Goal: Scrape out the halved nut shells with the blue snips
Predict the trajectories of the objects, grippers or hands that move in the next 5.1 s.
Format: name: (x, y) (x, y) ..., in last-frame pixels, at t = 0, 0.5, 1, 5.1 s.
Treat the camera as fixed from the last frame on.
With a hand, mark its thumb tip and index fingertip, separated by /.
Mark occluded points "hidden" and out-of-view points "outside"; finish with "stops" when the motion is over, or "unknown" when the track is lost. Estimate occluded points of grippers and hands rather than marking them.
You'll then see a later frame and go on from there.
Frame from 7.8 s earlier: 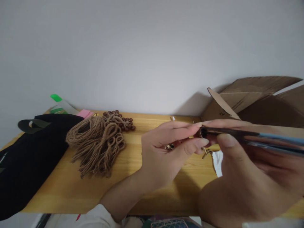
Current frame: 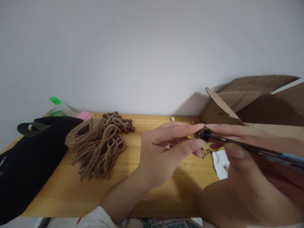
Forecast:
dark halved nut shell: (204, 134) (209, 139) (208, 138) (204, 134)
left hand: (209, 145)/(213, 127) (220, 154)/(219, 131) (218, 150)/(220, 130) (216, 147)/(211, 127)

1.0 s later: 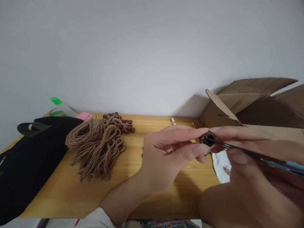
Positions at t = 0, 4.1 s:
dark halved nut shell: (209, 139) (204, 135)
left hand: (218, 151)/(220, 131) (216, 148)/(212, 128)

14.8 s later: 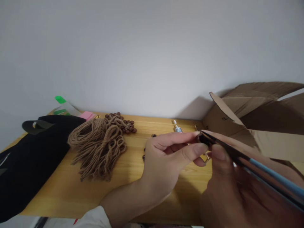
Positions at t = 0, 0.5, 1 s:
left hand: (220, 152)/(202, 138) (215, 147)/(202, 135) (223, 155)/(207, 136)

